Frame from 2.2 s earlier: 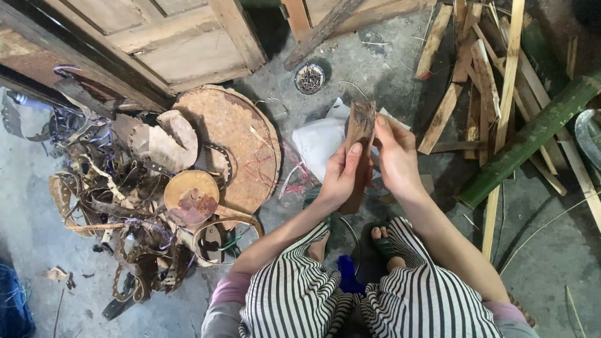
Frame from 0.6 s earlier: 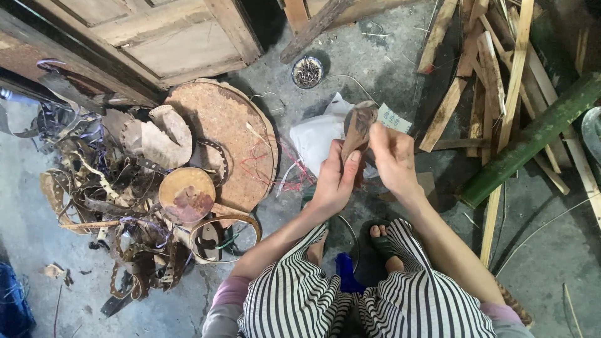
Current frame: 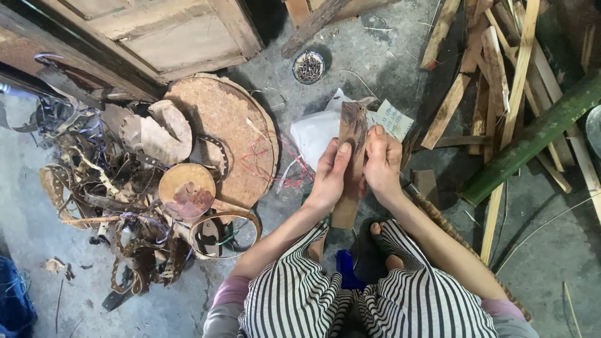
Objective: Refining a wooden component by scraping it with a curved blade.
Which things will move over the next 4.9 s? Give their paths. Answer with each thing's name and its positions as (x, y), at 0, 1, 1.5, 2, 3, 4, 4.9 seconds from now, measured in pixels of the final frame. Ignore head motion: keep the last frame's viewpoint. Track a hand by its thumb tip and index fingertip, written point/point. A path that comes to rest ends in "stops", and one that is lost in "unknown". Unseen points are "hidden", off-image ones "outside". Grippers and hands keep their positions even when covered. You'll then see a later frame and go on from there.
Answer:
flat brown wooden piece: (350, 164) (347, 137) (344, 161) (343, 160) (339, 136) (354, 134) (319, 136)
left hand: (346, 146)/(356, 147) (347, 148)/(347, 142) (334, 144)/(349, 145) (337, 139)/(352, 157) (343, 144)/(345, 147) (361, 155)/(358, 139) (307, 135)/(320, 117)
right hand: (380, 128)/(375, 166) (373, 126)/(374, 158) (360, 135)/(369, 161) (357, 133)/(367, 126) (356, 144)/(362, 150) (368, 145)/(368, 176) (369, 167)/(374, 137)

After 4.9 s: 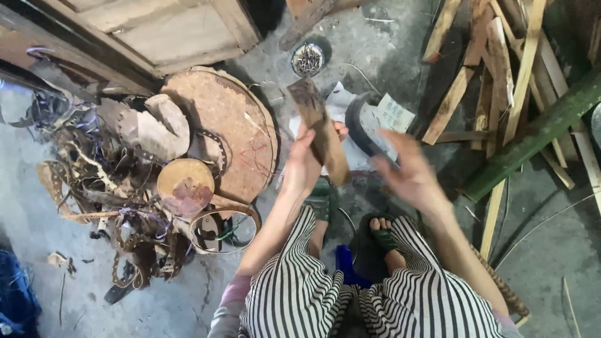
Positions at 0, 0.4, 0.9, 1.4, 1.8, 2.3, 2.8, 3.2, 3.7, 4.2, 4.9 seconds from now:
flat brown wooden piece: (321, 131) (332, 133) (352, 145) (354, 143) (340, 147) (344, 147) (334, 121) (341, 121) (346, 121) (353, 122) (352, 122)
curved billhook blade with long ridged handle: (376, 150) (376, 150) (376, 150) (376, 150) (376, 150) (376, 150) (421, 189) (424, 186) (408, 193) (393, 186) (395, 187)
left hand: (309, 130)/(323, 112) (316, 142)/(319, 113) (341, 147)/(324, 108) (358, 160)/(348, 123) (349, 150)/(337, 147) (355, 164)/(345, 121) (342, 133)/(328, 106) (345, 132)/(329, 107) (348, 132)/(334, 105) (347, 140)/(334, 117) (345, 145)/(332, 128)
right hand: (373, 163)/(379, 132) (354, 170)/(361, 148) (397, 138)/(396, 134) (378, 155)/(375, 133) (359, 172)/(357, 158) (357, 182)/(361, 150) (398, 185)/(412, 164) (414, 187)/(418, 179) (400, 193)/(397, 197) (380, 188)/(387, 186) (381, 192)/(386, 183)

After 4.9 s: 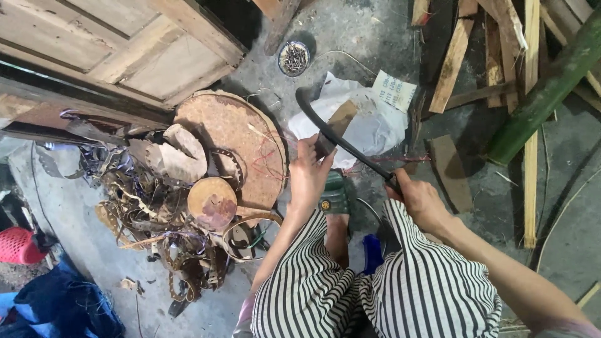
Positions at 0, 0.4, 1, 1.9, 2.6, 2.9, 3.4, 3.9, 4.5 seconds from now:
flat brown wooden piece: (336, 127) (344, 130) (326, 126) (340, 150) (329, 162) (302, 179) (327, 167) (347, 173) (319, 131)
curved billhook blade with long ridged handle: (396, 185) (409, 179) (428, 189) (424, 205) (424, 205) (424, 205) (424, 205) (424, 205) hidden
left hand: (334, 152)/(316, 138) (351, 152)/(335, 135) (296, 115)/(286, 107) (290, 112)/(294, 132) (255, 177)/(256, 159) (289, 214)/(300, 203) (323, 192)/(327, 202) (352, 196)/(346, 224) (320, 147)/(318, 129)
right hand: (386, 190)/(392, 178) (404, 189)/(403, 193) (422, 194)/(430, 192) (405, 155)/(380, 148) (443, 119)/(420, 106) (329, 147)/(305, 105) (347, 108)/(329, 118) (359, 126)/(348, 115) (342, 86)/(329, 58)

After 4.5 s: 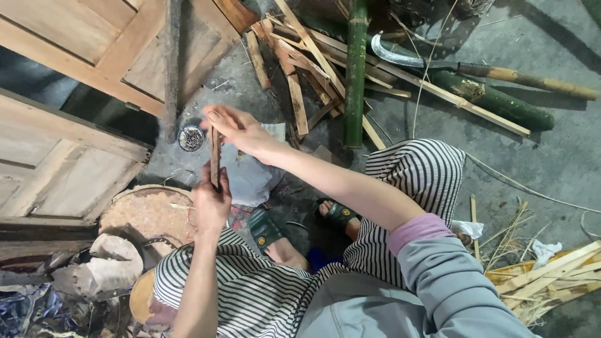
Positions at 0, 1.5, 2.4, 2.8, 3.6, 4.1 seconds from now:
flat brown wooden piece: (215, 156) (213, 203) (206, 207) (237, 217) (264, 193) (265, 200)
curved billhook blade with long ridged handle: hidden hidden (346, 155) (353, 149) (335, 166) (335, 166)
left hand: (224, 170)/(219, 161) (200, 200)/(242, 203) (196, 196)/(225, 199) (227, 207)/(257, 214) (254, 226)/(263, 225) (240, 237)/(257, 240)
right hand: (208, 113)/(201, 108) (240, 135)/(239, 123) (330, 151)/(332, 144) (339, 139)/(344, 125) (263, 147)/(247, 143) (268, 153)/(253, 162)

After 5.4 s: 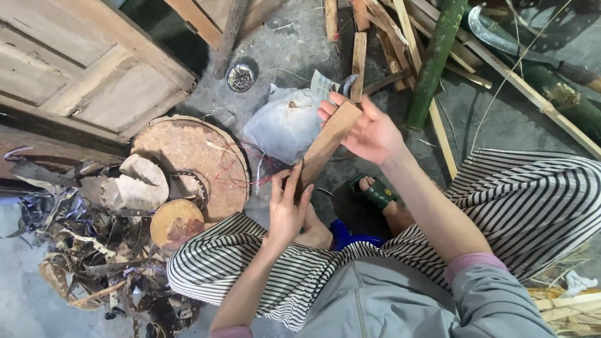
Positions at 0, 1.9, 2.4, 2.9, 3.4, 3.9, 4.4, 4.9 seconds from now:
flat brown wooden piece: (324, 147) (273, 120) (289, 120) (286, 109) (285, 106) (288, 107) (291, 110) (290, 114)
curved billhook blade with long ridged handle: (349, 86) hidden (354, 155) (352, 154) (353, 154) (345, 149) (348, 151) (346, 155)
left hand: (311, 186)/(302, 162) (251, 131)/(268, 137) (276, 113)/(278, 121) (279, 106)/(280, 113) (276, 104)/(281, 115) (276, 107)/(279, 120) (279, 110)/(285, 123) (281, 110)/(286, 129)
right hand: (364, 92)/(333, 93) (442, 3)/outside (346, 160)/(355, 158) (343, 157)/(354, 156) (348, 160)/(357, 163) (340, 158)/(349, 154) (340, 156)/(348, 148) (340, 159)/(348, 161)

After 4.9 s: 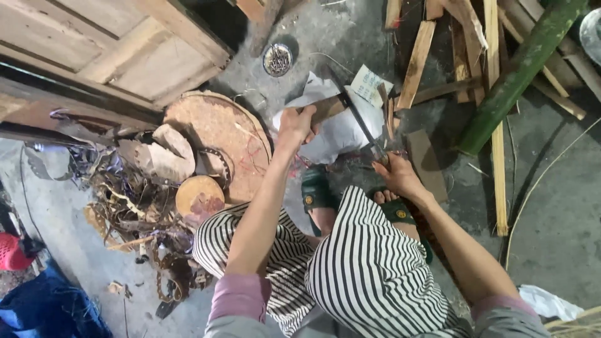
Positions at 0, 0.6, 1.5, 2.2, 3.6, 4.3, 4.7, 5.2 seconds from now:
right hand: (375, 163)/(385, 166) (381, 164)/(390, 165) (375, 172)/(385, 161) (388, 168)/(398, 154) (377, 167)/(390, 158) (377, 164)/(388, 165) (385, 155)/(396, 153) (376, 164)/(388, 165)

